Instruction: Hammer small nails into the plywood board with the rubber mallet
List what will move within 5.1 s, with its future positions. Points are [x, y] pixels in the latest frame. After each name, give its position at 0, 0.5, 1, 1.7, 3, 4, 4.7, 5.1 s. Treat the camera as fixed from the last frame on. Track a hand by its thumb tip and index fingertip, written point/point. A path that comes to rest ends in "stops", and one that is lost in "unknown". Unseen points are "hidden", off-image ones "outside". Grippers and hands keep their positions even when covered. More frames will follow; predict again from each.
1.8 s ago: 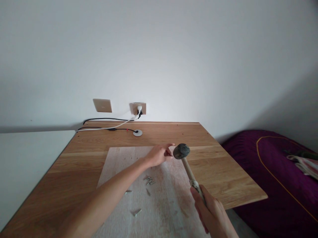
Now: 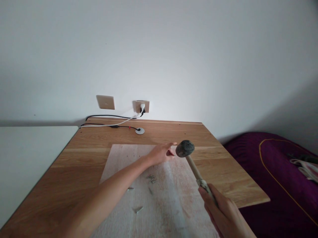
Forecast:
rubber mallet with wooden handle: [192, 165] [192, 166] [195, 174] [194, 177] [195, 177] [195, 178] [195, 177] [194, 174]
small metal nail: [174, 156] [174, 156] [174, 156] [168, 156] [168, 156] hidden hidden hidden
small metal nail: hidden hidden hidden [152, 176] [159, 158] [165, 154] stops
left hand: [172, 157]/[178, 145] [172, 157]/[177, 144] [171, 155]/[177, 143] [152, 173]/[163, 166] [157, 157]/[163, 159] [165, 154]/[168, 156] [164, 156]/[166, 157] [163, 155]/[169, 150]
right hand: [199, 186]/[201, 199] [198, 185]/[199, 199] [202, 196]/[202, 209] [201, 200]/[201, 213] [201, 200]/[201, 213] [201, 199]/[205, 217] [201, 199]/[204, 215] [199, 195]/[202, 212]

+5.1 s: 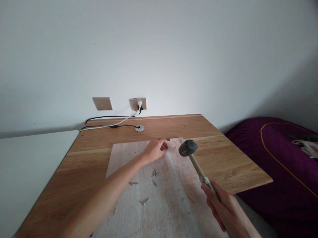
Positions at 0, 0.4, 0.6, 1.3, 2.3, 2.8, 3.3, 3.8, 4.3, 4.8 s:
rubber mallet with wooden handle: [195, 163] [183, 159] [187, 157] [185, 156] [182, 158] [182, 158] [188, 156] [186, 157] stops
right hand: [202, 182]/[205, 198] [189, 175]/[193, 188] [192, 175]/[196, 188] [189, 174]/[193, 186] [188, 174]/[192, 186] [188, 174]/[194, 189] [192, 175]/[195, 190] [191, 176]/[196, 190] stops

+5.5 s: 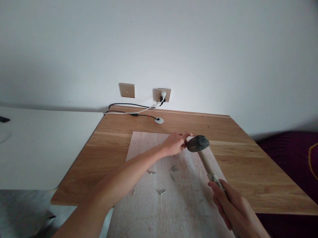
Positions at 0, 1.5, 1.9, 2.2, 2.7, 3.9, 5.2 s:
rubber mallet with wooden handle: [206, 162] [213, 160] [212, 159] [206, 161] [208, 159] [205, 160] [205, 160]
right hand: [210, 181]/[214, 198] [215, 179]/[216, 195] [217, 180]/[220, 197] [213, 180]/[217, 192] [214, 178]/[219, 194] stops

